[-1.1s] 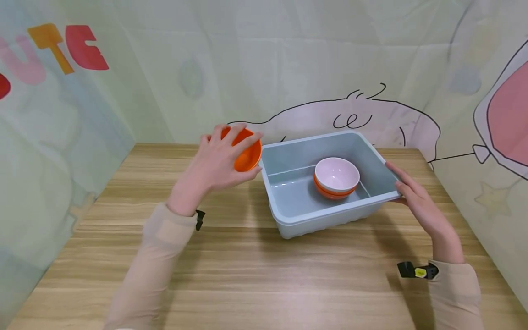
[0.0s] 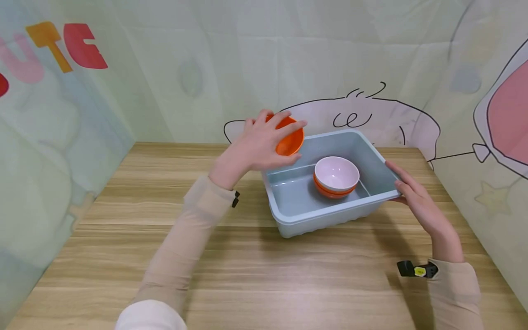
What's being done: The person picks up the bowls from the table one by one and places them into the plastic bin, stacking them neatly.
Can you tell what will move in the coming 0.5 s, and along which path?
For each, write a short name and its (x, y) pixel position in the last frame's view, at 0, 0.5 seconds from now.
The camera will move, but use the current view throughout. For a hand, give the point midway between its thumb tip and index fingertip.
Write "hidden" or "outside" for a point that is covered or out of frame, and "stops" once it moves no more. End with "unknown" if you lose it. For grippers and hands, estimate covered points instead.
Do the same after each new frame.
orange plastic bowl: (283, 136) (302, 134)
left hand: (293, 140) (310, 139)

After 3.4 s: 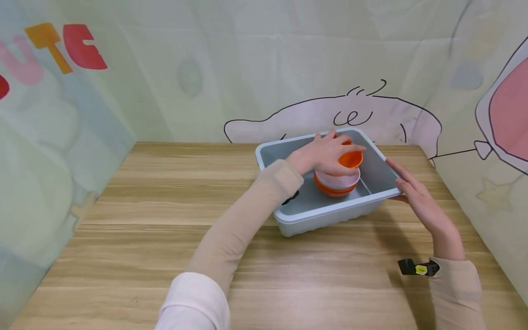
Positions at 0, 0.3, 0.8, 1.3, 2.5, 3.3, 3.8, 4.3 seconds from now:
orange plastic bowl: (345, 155) (351, 159) (347, 161) (344, 166) (341, 171) stops
left hand: (350, 161) (355, 164) (354, 167) (351, 171) (350, 178) (353, 172) (357, 163) (360, 155)

